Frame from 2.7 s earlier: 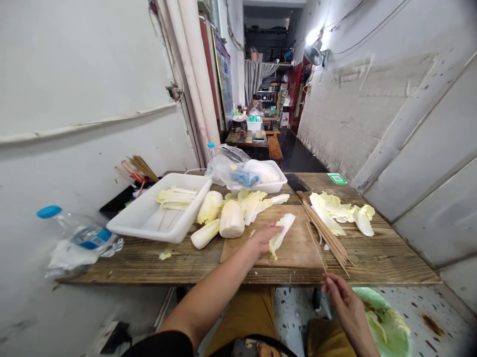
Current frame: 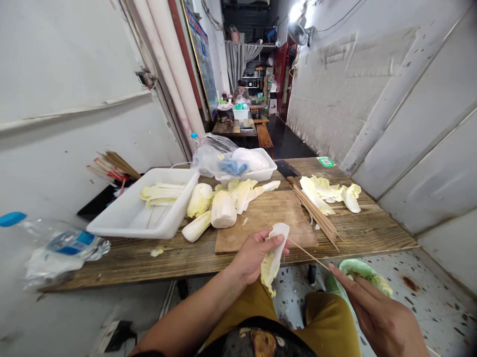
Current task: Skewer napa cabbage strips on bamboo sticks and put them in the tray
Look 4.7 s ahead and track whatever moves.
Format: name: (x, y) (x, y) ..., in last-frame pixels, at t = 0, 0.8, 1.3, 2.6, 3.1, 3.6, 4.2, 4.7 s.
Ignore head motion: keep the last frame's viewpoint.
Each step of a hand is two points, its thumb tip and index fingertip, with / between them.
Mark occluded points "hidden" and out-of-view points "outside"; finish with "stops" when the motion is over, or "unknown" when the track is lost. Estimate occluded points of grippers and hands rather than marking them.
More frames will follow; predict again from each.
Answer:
bamboo skewer: (309, 254) (314, 291) (313, 306) (317, 310) (315, 284) (314, 264) (316, 262) (315, 259)
frilly napa cabbage strip: (274, 257) (289, 285) (287, 301) (294, 304) (306, 307) (317, 287) (320, 285) (315, 280)
thin napa cabbage strip: hidden hidden hidden hidden hidden hidden (253, 190) (285, 232)
left hand: (288, 237)/(286, 239) (307, 279)/(306, 283) (301, 294)/(302, 297) (307, 298)/(306, 306) (323, 322)/(325, 315) (250, 214)/(252, 215) (255, 195)/(258, 193) (280, 219)/(279, 216)
right hand: (351, 293)/(329, 266) (337, 317)/(316, 286) (339, 338)/(317, 306) (334, 330)/(318, 313) unknown

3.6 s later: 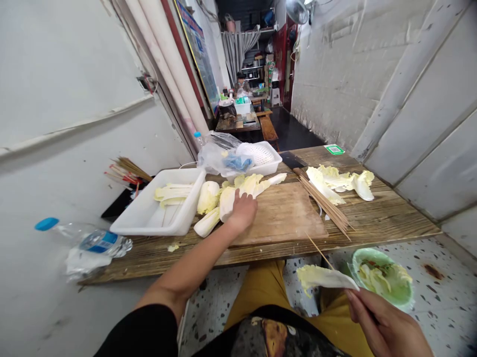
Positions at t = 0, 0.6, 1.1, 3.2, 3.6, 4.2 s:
bamboo skewer: (323, 256) (325, 253) (324, 250) hidden (366, 252) (377, 252)
frilly napa cabbage strip: (326, 279) (329, 276) (325, 271) hidden (365, 268) (375, 275)
thin napa cabbage strip: hidden (258, 184) (292, 225) hidden hidden hidden
long pale napa cabbage strip: (323, 185) (323, 185) (323, 185) (338, 193) (336, 194) (346, 212)
left hand: (256, 209)/(259, 210) (260, 189)/(263, 187) (285, 213)/(284, 210) (323, 189)/(324, 190) (322, 189)/(323, 190) (348, 206)/(344, 197)
right hand: (350, 300)/(352, 315) (351, 293)/(349, 302) (344, 283)/(345, 298) unknown

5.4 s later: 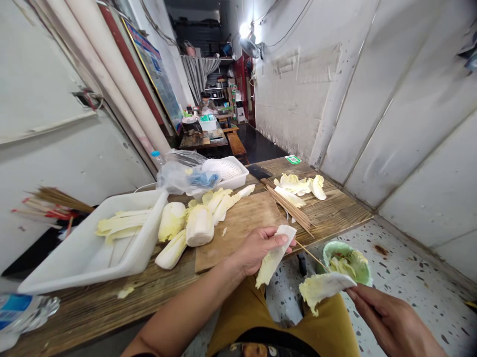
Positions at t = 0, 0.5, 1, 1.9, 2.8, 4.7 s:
bamboo skewer: (315, 258) (315, 257) (315, 261) (316, 266) (318, 267) (330, 239)
frilly napa cabbage strip: (325, 288) (327, 288) (327, 293) (325, 298) (305, 289) (330, 263)
long pale napa cabbage strip: (274, 256) (276, 252) (275, 258) (275, 265) (291, 280) (324, 255)
short napa cabbage strip: (289, 196) (289, 196) (289, 196) (289, 196) (289, 196) (262, 199)
left hand: (294, 237)/(293, 238) (294, 239)/(294, 242) (297, 244)/(296, 249) (299, 254)/(299, 256) (316, 272)/(314, 272) (272, 179)/(273, 175)
right hand: (351, 298)/(349, 306) (352, 297)/(347, 302) (350, 298)/(347, 307) (348, 302)/(347, 316) (329, 285)/(328, 303) (354, 279)/(345, 276)

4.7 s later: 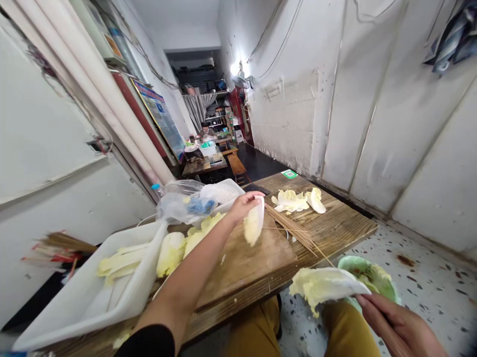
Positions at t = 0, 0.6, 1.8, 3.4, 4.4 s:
bamboo skewer: (326, 259) (291, 271) hidden (319, 263) (277, 290)
frilly napa cabbage strip: (329, 288) (301, 306) (353, 288) (319, 290) (292, 324)
long pale napa cabbage strip: (322, 279) (292, 296) (345, 277) (312, 282) (284, 313)
short napa cabbage strip: (254, 221) (258, 277) (238, 238) stops
left hand: (262, 199)/(264, 195) (266, 250)/(270, 242) (257, 283)/(265, 266) (246, 238)/(238, 236) (250, 276)/(255, 284)
right hand: (356, 306)/(348, 302) (329, 314)/(328, 327) (378, 303)/(376, 305) (337, 307)/(334, 305) (311, 323)/(321, 345)

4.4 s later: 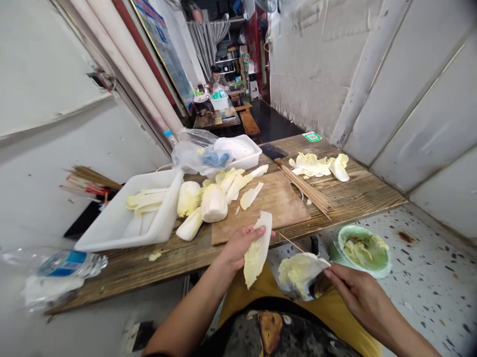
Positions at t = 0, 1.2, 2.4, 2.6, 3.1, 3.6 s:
bamboo skewer: (293, 244) (298, 248) (301, 251) (301, 252) (304, 251) (309, 246)
frilly napa cabbage strip: (305, 272) (308, 277) (310, 284) (310, 285) (309, 281) (324, 283)
long pale napa cabbage strip: (298, 263) (301, 269) (303, 275) (304, 276) (303, 272) (317, 273)
broad napa cabbage strip: (258, 250) (263, 251) (266, 254) (267, 257) (274, 258) (257, 246)
left hand: (269, 229)/(271, 236) (278, 231)/(282, 239) (282, 236)/(286, 244) (285, 239)/(288, 247) (290, 242)/(295, 247) (266, 219)/(268, 225)
right hand: (326, 274)/(331, 291) (332, 277)/(334, 295) (335, 285)/(334, 297) (337, 285)/(337, 300) (336, 281)/(341, 301) (354, 292)/(355, 302)

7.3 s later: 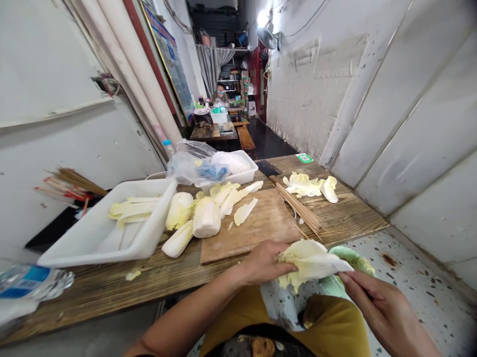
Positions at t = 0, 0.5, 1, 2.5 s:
bamboo skewer: hidden hidden (312, 243) (304, 251)
frilly napa cabbage strip: (322, 269) (320, 273) (318, 277) (315, 287)
long pale napa cabbage strip: (315, 262) (313, 266) (311, 269) (309, 277)
short napa cabbage strip: (244, 212) (250, 206) hidden (285, 255)
broad napa cabbage strip: (302, 256) (304, 258) (305, 260) (303, 268)
left hand: (299, 271)/(300, 262) (249, 212)/(247, 208) unknown

